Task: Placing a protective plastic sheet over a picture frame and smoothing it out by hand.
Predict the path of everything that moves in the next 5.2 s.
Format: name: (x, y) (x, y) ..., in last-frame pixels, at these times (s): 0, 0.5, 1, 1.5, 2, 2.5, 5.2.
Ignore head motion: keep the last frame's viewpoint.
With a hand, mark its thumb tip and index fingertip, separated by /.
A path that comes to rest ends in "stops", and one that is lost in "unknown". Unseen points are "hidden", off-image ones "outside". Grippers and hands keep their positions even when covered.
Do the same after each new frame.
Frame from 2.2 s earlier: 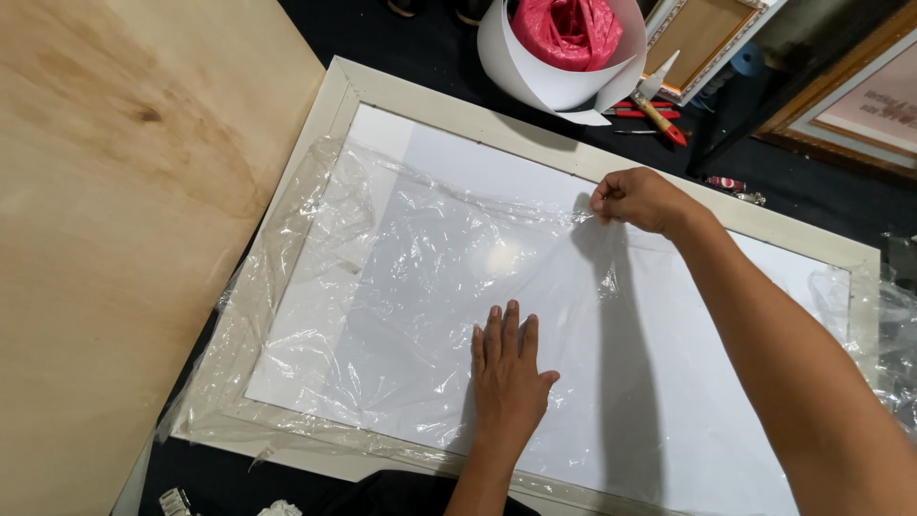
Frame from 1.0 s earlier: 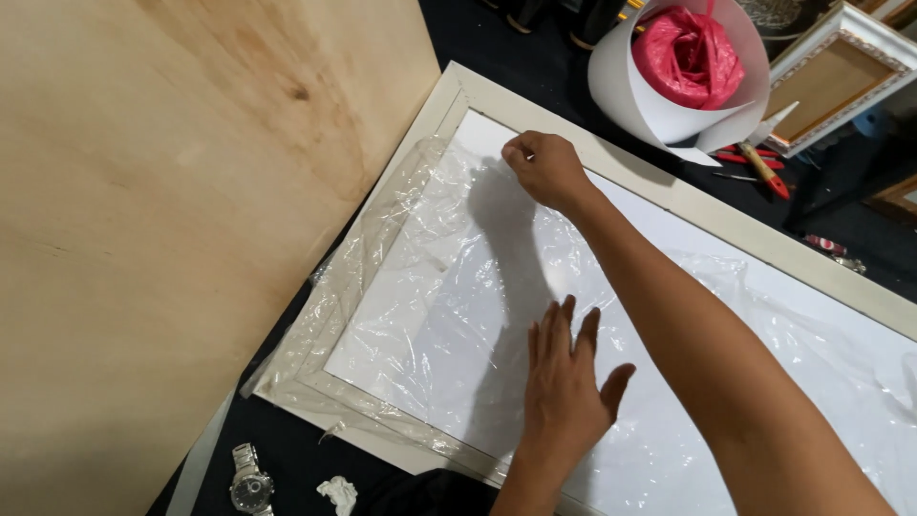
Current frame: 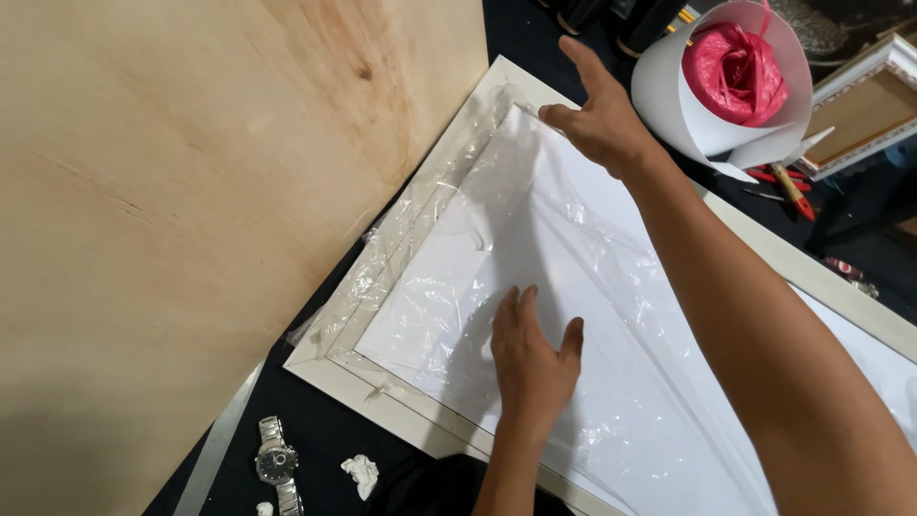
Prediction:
clear plastic sheet: (630, 394) (642, 378) (651, 383) (657, 391) (683, 409) (676, 426) (636, 340)
left hand: (576, 325)/(532, 290) (490, 277)/(456, 247) (408, 202)/(392, 203) (380, 190)/(390, 232) (371, 172)/(340, 140) (349, 322)/(347, 373) (541, 410)/(532, 355)
right hand: (548, 116)/(564, 45) outside/(769, 512) outside/(717, 514) outside outside outside outside

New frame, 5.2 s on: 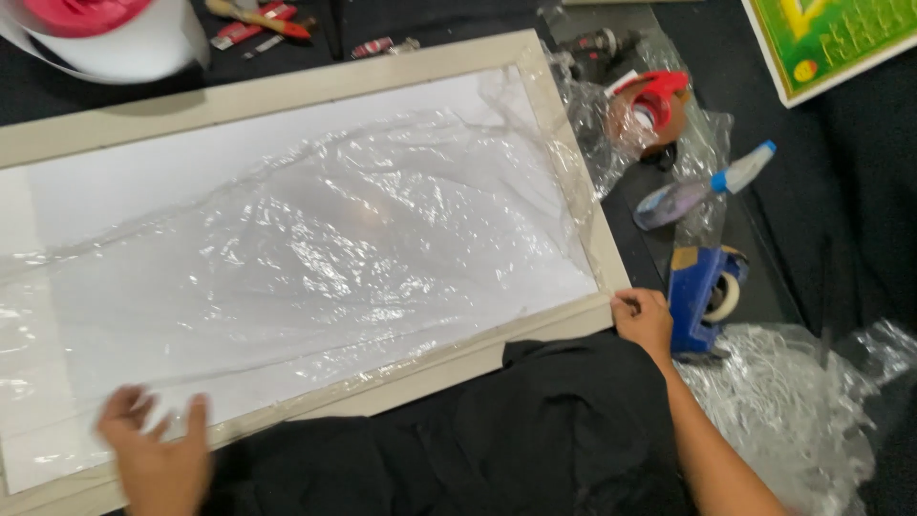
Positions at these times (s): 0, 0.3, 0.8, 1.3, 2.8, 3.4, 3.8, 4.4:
clear plastic sheet: (265, 265) (257, 290) (244, 317) (279, 314) (262, 316) (269, 320) (267, 320) (274, 320)
left hand: (193, 408)/(124, 392) (348, 343)/(305, 302) (393, 340)/(342, 290) (419, 337)/(346, 288) (418, 334)/(360, 285) (257, 309)/(182, 300) (270, 321)/(185, 307) (289, 310)/(167, 308)
right hand: (617, 305)/(621, 299) (610, 273)/(616, 271) (455, 136)/(439, 103) (322, 164)/(321, 162) (240, 166)/(259, 176) (235, 172)/(254, 182) (240, 170)/(261, 186) (250, 165)/(266, 175)

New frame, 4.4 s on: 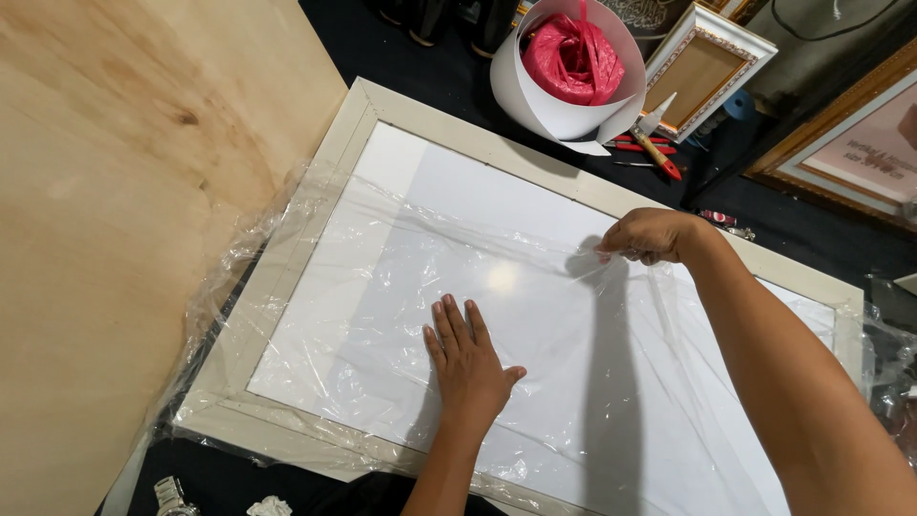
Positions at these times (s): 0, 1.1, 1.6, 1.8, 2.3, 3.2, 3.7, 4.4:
left hand: (522, 366)/(467, 305) (526, 364)/(466, 303) (527, 365)/(465, 302) (528, 365)/(466, 301) (527, 363)/(464, 301) (531, 361)/(466, 299) (533, 361)/(468, 298) (436, 331)/(371, 301)
right hand: (601, 245)/(600, 258) (546, 226)/(545, 230) (519, 213)/(515, 214) (506, 222)/(505, 221) (487, 189)/(489, 194) (442, 189)/(453, 199) (430, 177)/(436, 185) (414, 167)/(414, 173)

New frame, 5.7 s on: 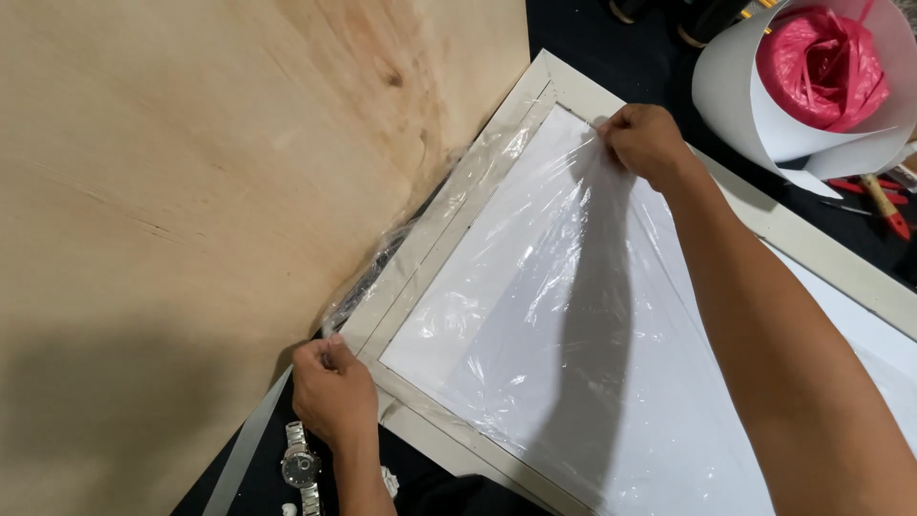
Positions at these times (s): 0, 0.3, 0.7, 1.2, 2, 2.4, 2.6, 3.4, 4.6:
clear plastic sheet: (652, 394) (656, 394) (659, 396) (661, 371) (643, 365) (640, 379) (638, 378) (664, 374) (664, 374)
left hand: (337, 342)/(334, 353) (316, 344)/(311, 354) (348, 346)/(309, 347) (345, 342)/(292, 350) (379, 387)/(377, 393) (372, 387)/(367, 396) (374, 386)/(371, 402) (395, 376)/(307, 377) outside
right hand: (600, 131)/(601, 142) (606, 127)/(601, 134) (567, 124)/(576, 132) (572, 114)/(581, 112) (598, 145)/(597, 142) (609, 142)/(612, 145) (608, 138)/(621, 139) outside outside

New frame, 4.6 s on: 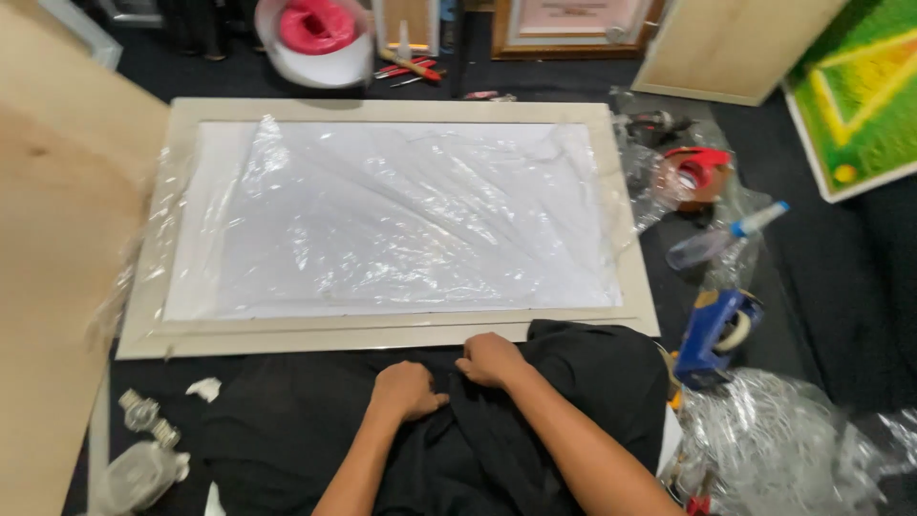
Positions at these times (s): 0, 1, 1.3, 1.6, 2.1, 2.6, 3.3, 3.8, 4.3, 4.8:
clear plastic sheet: (387, 229) (351, 227) (357, 225) (353, 218) (349, 223) (351, 231) (342, 230) (337, 229) (325, 226) (318, 224)
left hand: (444, 394)/(426, 393) (209, 319)/(218, 324) (215, 315)/(222, 318) (210, 309)/(216, 318) (189, 314)/(203, 311) (203, 315)/(205, 315) (210, 317)/(217, 313) (206, 328)/(219, 325) (179, 350)/(204, 335) (195, 338)/(202, 341)
right hand: (462, 361)/(472, 363) (263, 131)/(270, 129) (222, 118)/(227, 91) (228, 116)/(238, 115) (233, 112)/(243, 118) (241, 120)/(246, 122) (235, 119)/(241, 117) (237, 117)/(242, 116) (237, 118)/(243, 118) (225, 114)/(249, 122)

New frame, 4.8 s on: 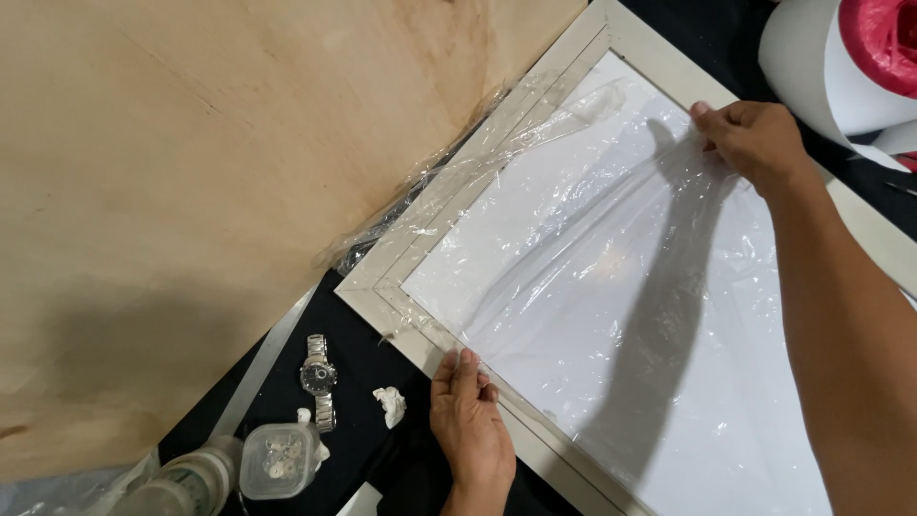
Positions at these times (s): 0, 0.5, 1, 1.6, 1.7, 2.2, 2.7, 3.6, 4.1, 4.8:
clear plastic sheet: (681, 351) (673, 336) (680, 337) (665, 321) (671, 339) (676, 320) (685, 303) (683, 331) (683, 331) (677, 323)
left hand: (463, 360)/(459, 352) (465, 359)/(469, 367) (464, 362)/(463, 371) (423, 265)/(362, 242) (407, 268)/(339, 247) (379, 248)/(376, 254) (408, 238)/(374, 249) (397, 254)/(343, 258) outside/(703, 438) outside
right hand: (698, 113)/(704, 135) (706, 124)/(711, 128) (721, 91)/(730, 109) (597, 109)/(632, 64) (594, 103)/(616, 60) (582, 35)/outside (626, 61)/outside (715, 467)/(723, 441) outside outside

